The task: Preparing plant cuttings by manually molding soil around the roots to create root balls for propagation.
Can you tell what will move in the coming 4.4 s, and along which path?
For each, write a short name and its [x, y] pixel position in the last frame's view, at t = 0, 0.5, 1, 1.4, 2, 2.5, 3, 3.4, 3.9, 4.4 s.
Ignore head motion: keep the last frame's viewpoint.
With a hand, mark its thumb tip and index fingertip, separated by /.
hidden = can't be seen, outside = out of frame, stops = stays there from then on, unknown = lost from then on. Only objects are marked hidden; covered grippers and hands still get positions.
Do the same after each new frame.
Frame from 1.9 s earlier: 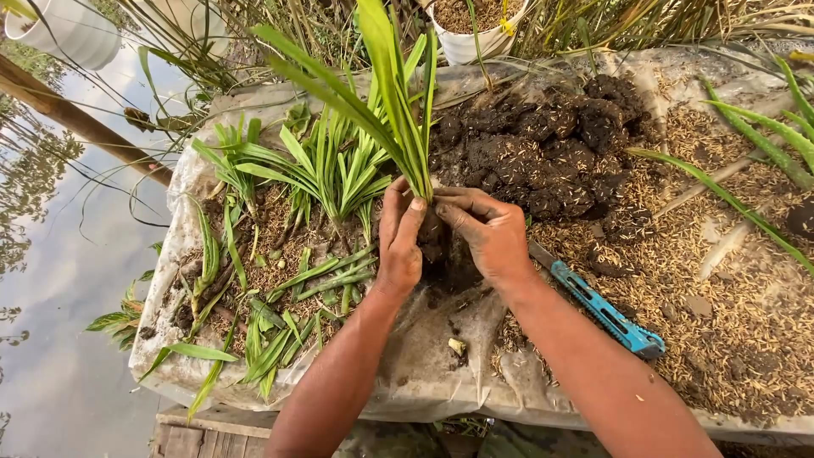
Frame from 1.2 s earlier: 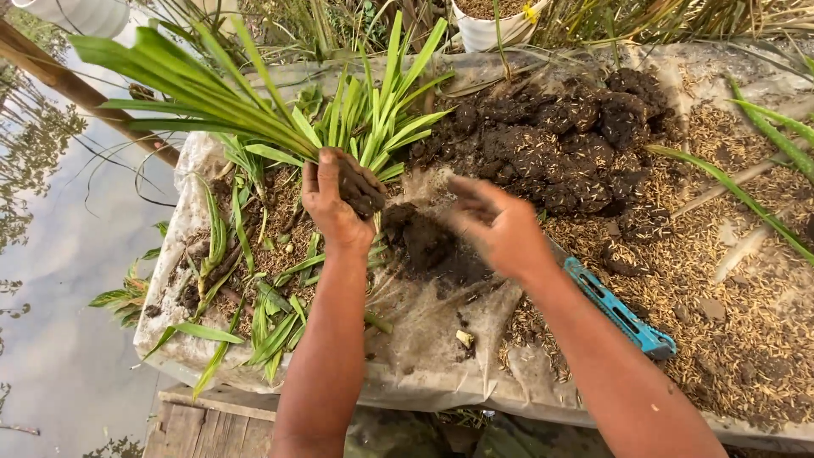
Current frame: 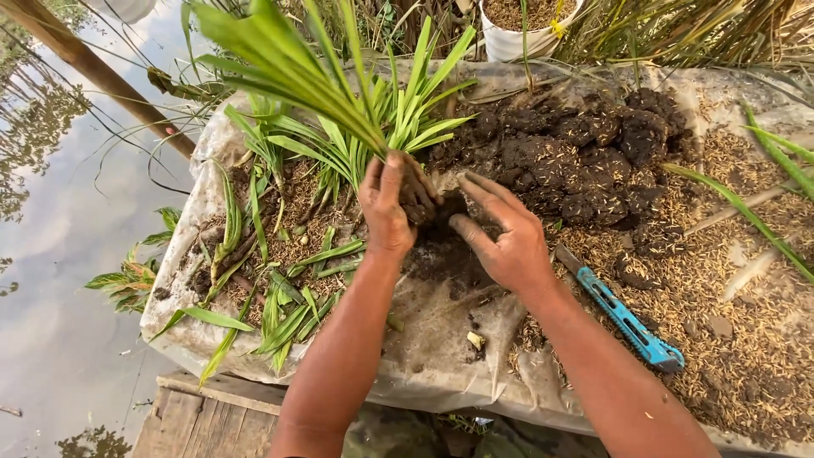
long-leaved green plant cutting with soil root ball: [375, 140] [396, 147] [401, 149] [419, 152] [413, 152] [416, 148] [410, 150] stops
left hand: [397, 156]/[409, 157] [400, 158]/[429, 176] [407, 164]/[431, 174] [431, 168]/[444, 174] [420, 167]/[439, 175] [413, 161]/[441, 179] [409, 162]/[438, 179] [413, 165]/[444, 177] [410, 168]/[431, 179] [411, 171]/[431, 177]
right hand: [457, 221]/[462, 180] [459, 249]/[465, 201] [464, 236]/[466, 201] [450, 233]/[460, 195] [453, 242]/[457, 196] [445, 242]/[447, 196] [441, 243]/[449, 196] [446, 240]/[456, 195] [449, 237]/[456, 208] [437, 244]/[455, 210]

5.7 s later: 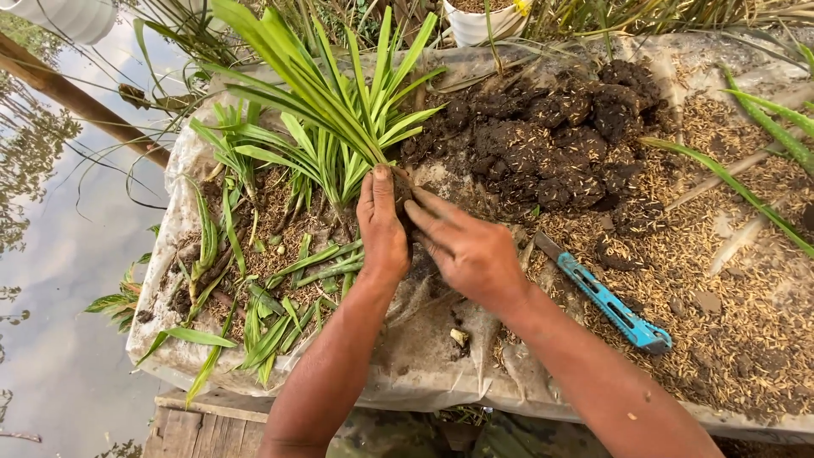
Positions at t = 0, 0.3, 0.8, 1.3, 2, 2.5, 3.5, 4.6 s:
long-leaved green plant cutting with soil root ball: [374, 154] [381, 155] [385, 156] [384, 157] [386, 160] [393, 162] [410, 163] [413, 169]
left hand: [382, 170]/[405, 171] [383, 172]/[406, 172] [390, 172]/[407, 170] [390, 182]/[408, 166] [398, 174]/[411, 171] [409, 181]/[427, 146] [402, 191]/[428, 139] [405, 200]/[430, 141]
right hand: [426, 236]/[399, 208] [427, 235]/[412, 198] [430, 232]/[409, 195] [423, 233]/[423, 177] [421, 243]/[411, 198] [417, 243]/[417, 179] [413, 258]/[422, 185] [409, 261]/[427, 187]

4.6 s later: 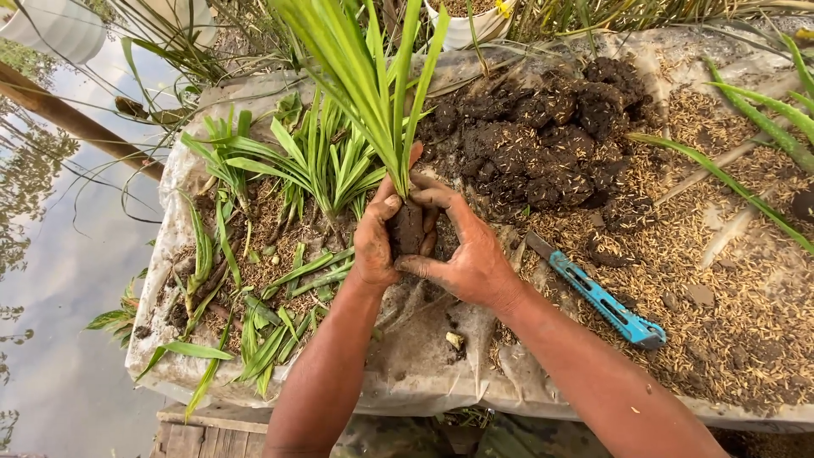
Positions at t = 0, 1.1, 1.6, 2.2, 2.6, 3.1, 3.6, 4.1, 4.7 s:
long-leaved green plant cutting with soil root ball: [399, 176] [385, 167] [385, 167] [401, 165] [420, 149] [412, 164] [413, 173] [419, 166] [412, 174]
left hand: [393, 207]/[416, 147] [388, 193]/[371, 158] [397, 182]/[394, 146] [406, 190]/[417, 160] [408, 187]/[407, 157] [419, 198]/[430, 156] [430, 198]/[434, 163] [417, 191]/[426, 160] [412, 191]/[428, 166]
right hand: [399, 267]/[414, 193] [405, 243]/[399, 191] [420, 233]/[431, 166] [418, 237]/[420, 176] [428, 222]/[440, 171] [431, 215]/[433, 176] [428, 220]/[432, 182] [437, 206]/[437, 175] [431, 211]/[430, 187]

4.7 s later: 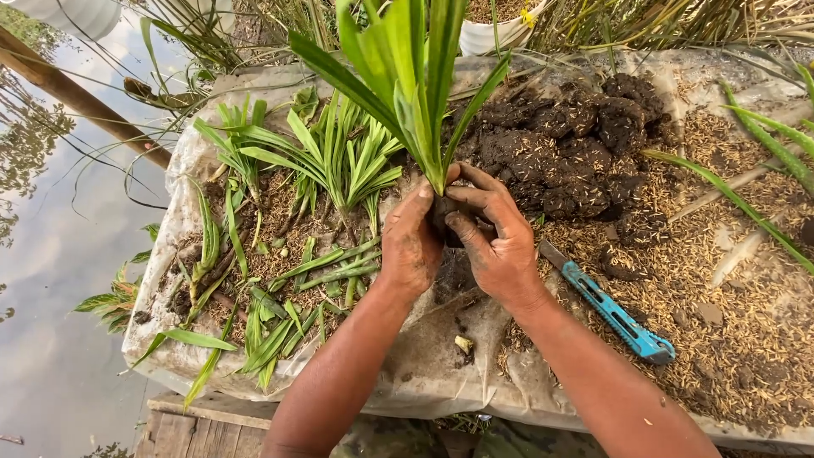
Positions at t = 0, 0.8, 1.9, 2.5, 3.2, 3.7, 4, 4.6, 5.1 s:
long-leaved green plant cutting with soil root ball: [435, 174] [443, 169] [429, 166] [437, 170] [418, 160] [402, 157] [404, 157] [382, 167] [381, 161]
left hand: [433, 191]/[449, 168] [443, 193]/[444, 169] [413, 190]/[443, 170] [419, 197]/[448, 178] [437, 189]/[439, 171] [411, 176]/[425, 181] [388, 171]/[427, 167] [405, 176]/[402, 176] [388, 175]/[404, 182]
right hand: [453, 212]/[453, 188] [454, 209]/[451, 191] [435, 248]/[443, 192] [438, 245]/[448, 194] [438, 273]/[445, 204] [439, 262]/[437, 204] [432, 257]/[436, 200] [437, 254]/[436, 218] [434, 248]/[435, 227]

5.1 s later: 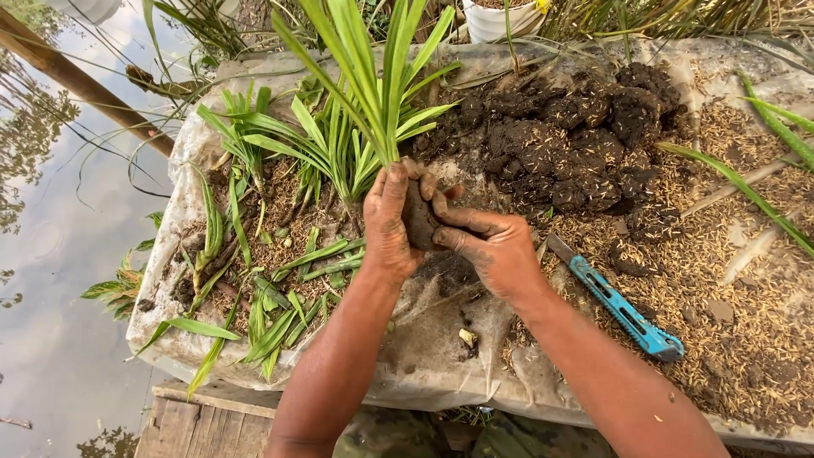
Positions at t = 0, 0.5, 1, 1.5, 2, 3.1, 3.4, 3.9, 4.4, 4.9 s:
long-leaved green plant cutting with soil root ball: [388, 150] [387, 149] [398, 154] [405, 147] [402, 152] [400, 148] [410, 146] [408, 150] [420, 156] [425, 159]
left hand: [395, 164]/[411, 172] [400, 157]/[412, 165] [414, 164]/[419, 171] [420, 167]/[430, 167] [392, 176]/[434, 170] [382, 161]/[426, 168] [394, 159]/[436, 171] [402, 170]/[432, 179] [415, 177]/[439, 191] [421, 181]/[449, 188]
right hand: [440, 240]/[441, 218] [427, 248]/[458, 200] [432, 249]/[439, 190] [427, 244]/[434, 190] [440, 244]/[436, 188] [426, 246]/[435, 178] [427, 242]/[431, 178] [430, 247]/[425, 183] [450, 253]/[433, 178] [453, 253]/[435, 187]

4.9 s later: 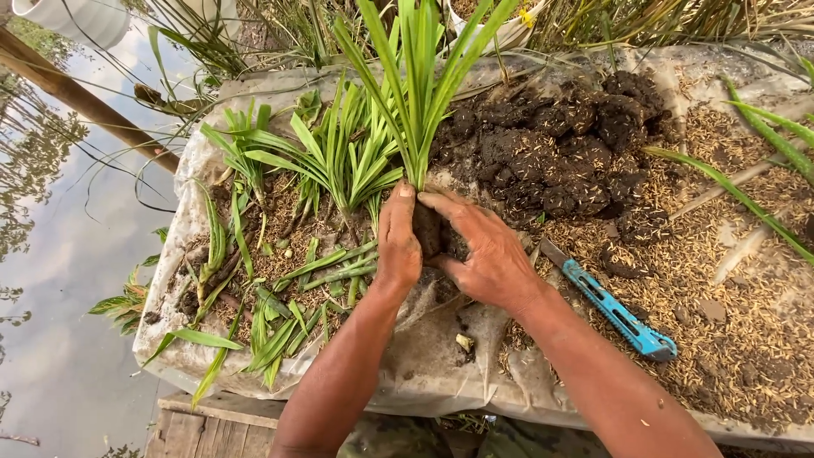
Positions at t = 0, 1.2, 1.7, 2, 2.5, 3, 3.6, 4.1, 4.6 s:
long-leaved green plant cutting with soil root ball: [416, 170] [418, 178] [426, 181] [414, 171] [421, 172] [433, 166] [429, 168] [427, 174] [430, 177]
left hand: [413, 191]/[441, 197] [415, 204]/[434, 160] [425, 208]/[433, 150] [406, 201]/[433, 171] [410, 199]/[437, 165] [424, 199]/[441, 190] [428, 195]/[435, 193] [415, 187]/[441, 187] [418, 188]/[450, 186]
right hand: [447, 260]/[426, 196] [442, 265]/[432, 190] [439, 267]/[431, 190] [441, 250]/[430, 184] [442, 245]/[431, 191] [431, 256]/[435, 186] [435, 247]/[432, 186] [444, 251]/[428, 203] [450, 248]/[424, 201]

